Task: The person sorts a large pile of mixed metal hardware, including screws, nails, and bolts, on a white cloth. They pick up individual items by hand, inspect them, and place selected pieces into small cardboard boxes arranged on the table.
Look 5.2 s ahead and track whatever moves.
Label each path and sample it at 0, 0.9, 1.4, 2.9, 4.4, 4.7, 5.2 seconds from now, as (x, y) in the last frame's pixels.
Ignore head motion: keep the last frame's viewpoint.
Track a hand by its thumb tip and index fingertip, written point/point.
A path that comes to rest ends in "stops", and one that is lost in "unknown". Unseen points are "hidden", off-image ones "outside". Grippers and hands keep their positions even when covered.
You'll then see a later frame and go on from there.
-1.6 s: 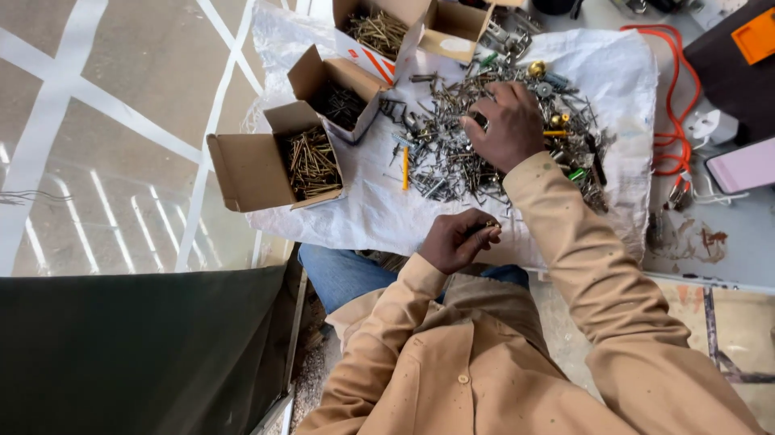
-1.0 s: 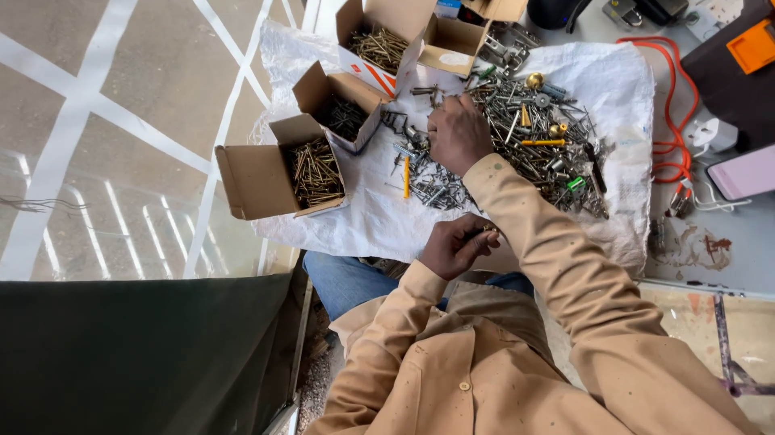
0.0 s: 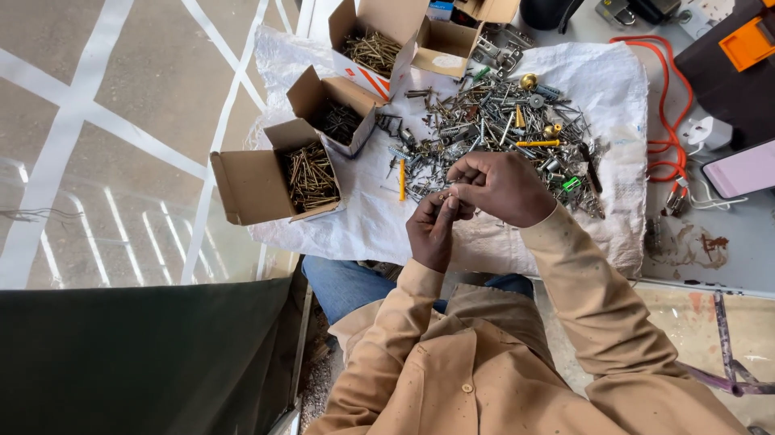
bunch of brass screws: (451, 196) (457, 200) (457, 203) (443, 193) (427, 194) (347, 175) (300, 173)
left hand: (451, 198)/(454, 195) (459, 204)/(461, 198) (458, 206)/(462, 200) (439, 199)/(441, 180) (427, 197)/(432, 194) (342, 187)/(355, 178) (313, 171)/(293, 167)
right hand: (457, 188)/(450, 179) (417, 106)/(411, 96) (421, 117)/(424, 111) (406, 108)/(418, 110) (435, 201)/(443, 195) (457, 206)/(465, 210) (463, 207)/(468, 216)

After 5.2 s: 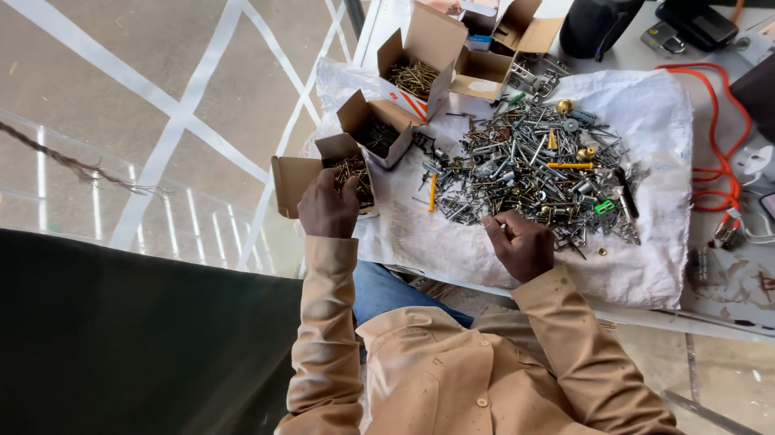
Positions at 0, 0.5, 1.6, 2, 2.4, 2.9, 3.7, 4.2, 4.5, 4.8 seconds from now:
left hand: (354, 178)/(338, 174) (432, 199)/(434, 197) (429, 208)/(433, 198) (435, 205)/(439, 198) (438, 208)/(441, 198) (438, 208)/(440, 199) (441, 209)/(442, 200) stops
right hand: (487, 218)/(492, 227) (568, 191)/(549, 201) (436, 169)/(427, 156) (532, 198)/(556, 177) (500, 194)/(528, 168) (566, 230)/(574, 215) (577, 227)/(581, 217) (566, 219)/(576, 205) (563, 205)/(609, 187) (526, 212)/(553, 183)

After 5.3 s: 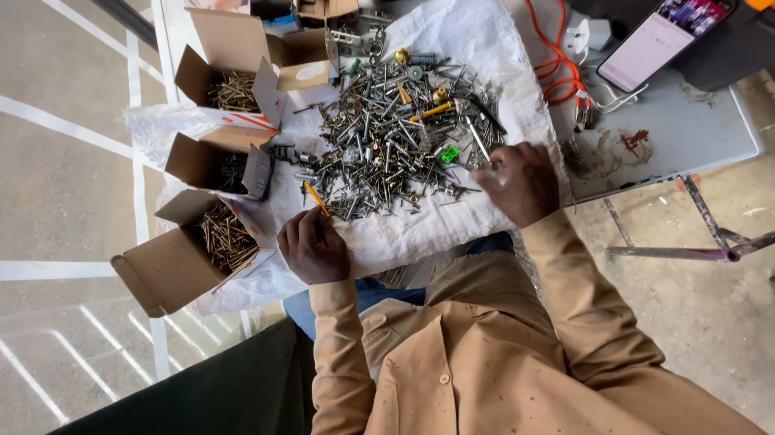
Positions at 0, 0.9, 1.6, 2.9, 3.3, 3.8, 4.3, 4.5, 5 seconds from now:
left hand: (322, 214)/(321, 208) (323, 218)/(320, 213) (319, 219)/(318, 213) (358, 212)/(350, 212) (342, 197)/(334, 199) (399, 222)/(395, 222) (390, 233)/(392, 236) (389, 233)/(390, 234) (394, 224)/(387, 220)
right hand: (475, 179)/(493, 163) (417, 188)/(412, 190) (400, 179)/(391, 175) (472, 192)/(467, 188) (472, 192)/(471, 189) (462, 195)/(461, 185) (411, 214)/(406, 208) (411, 214)/(408, 211) (429, 190)/(425, 185)

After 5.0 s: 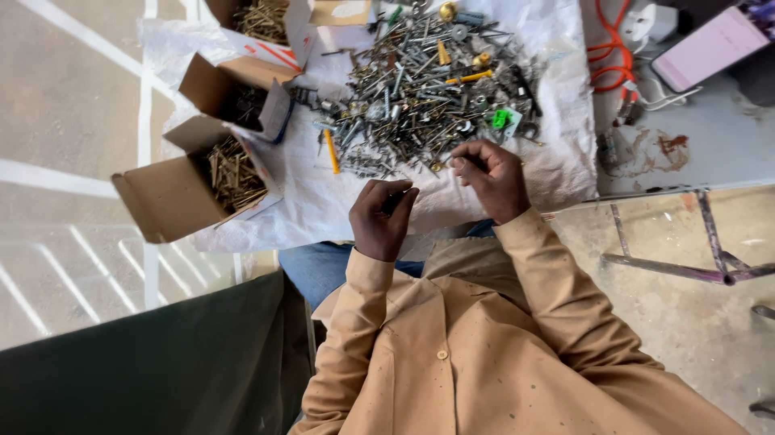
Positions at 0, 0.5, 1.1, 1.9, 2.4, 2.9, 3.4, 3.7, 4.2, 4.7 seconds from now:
bunch of small black screws: (392, 202) (415, 198) (414, 203) (414, 209) (410, 212) (384, 207) (363, 198) (363, 196) (365, 198) (371, 197)
left hand: (414, 188)/(408, 183) (431, 187)/(433, 171) (383, 178)/(386, 177) (416, 182)/(424, 175) (410, 185)/(422, 175) (374, 185)/(393, 188) (331, 192)/(358, 179) (332, 191)/(363, 173) (335, 190)/(366, 173) (337, 187)/(374, 168)
right hand: (456, 160)/(453, 154) (439, 183)/(437, 176) (442, 178)/(444, 170) (420, 174)/(417, 168) (419, 177)/(414, 172) (440, 161)/(437, 155) (417, 183)/(416, 174) (422, 178)/(413, 166) (415, 174)/(421, 169) (385, 176)/(386, 174)

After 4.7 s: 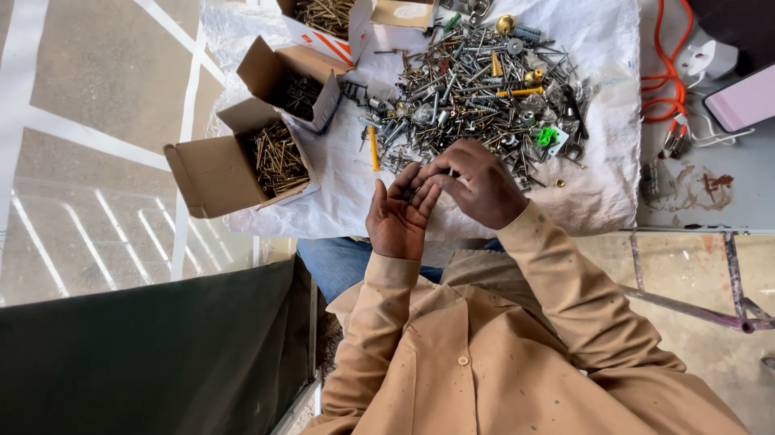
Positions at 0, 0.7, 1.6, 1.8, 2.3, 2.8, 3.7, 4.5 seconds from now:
bunch of small black screws: (408, 195) (412, 195) (403, 201) (400, 202) (402, 205) (402, 206) (396, 213) (399, 213)
left hand: (376, 181)/(414, 166) (379, 183)/(416, 167) (380, 187)/(409, 172) (380, 188)/(407, 176) (383, 190)/(408, 178) (385, 188)/(410, 177) (381, 189)/(401, 196) (383, 189)/(404, 195)
right hand: (429, 175)/(430, 173) (454, 174)/(462, 171) (483, 166)/(480, 160) (469, 173)/(468, 166) (450, 176)/(456, 172) (411, 188)/(413, 179) (423, 177)/(423, 170) (433, 160)/(434, 154)

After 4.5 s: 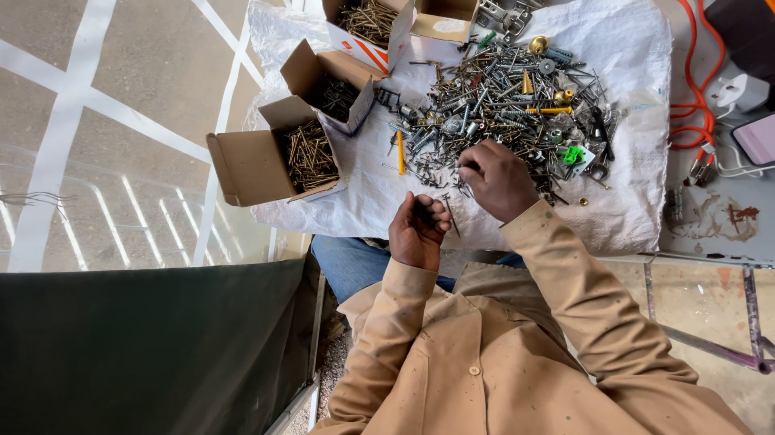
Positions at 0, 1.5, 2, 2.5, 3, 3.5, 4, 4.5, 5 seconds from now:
bunch of small black screws: (423, 217) (422, 211) (421, 211) (416, 212) (408, 210) stops
long thin nail: (453, 220) (453, 220) (453, 220) (453, 220) (451, 218) (469, 180) hidden hidden hidden
left hand: (410, 193)/(430, 200) (404, 193)/(430, 183) (404, 195)/(429, 182) (399, 196)/(426, 184) (390, 197)/(414, 184) (384, 198)/(410, 184) stops
right hand: (460, 169)/(461, 164) (444, 186)/(435, 184) (433, 192)/(420, 177) (478, 241)/(463, 208) (456, 231)/(464, 228) (466, 184)/(462, 176) (479, 174)/(476, 170) (464, 194)/(462, 175) (467, 180)/(465, 175)

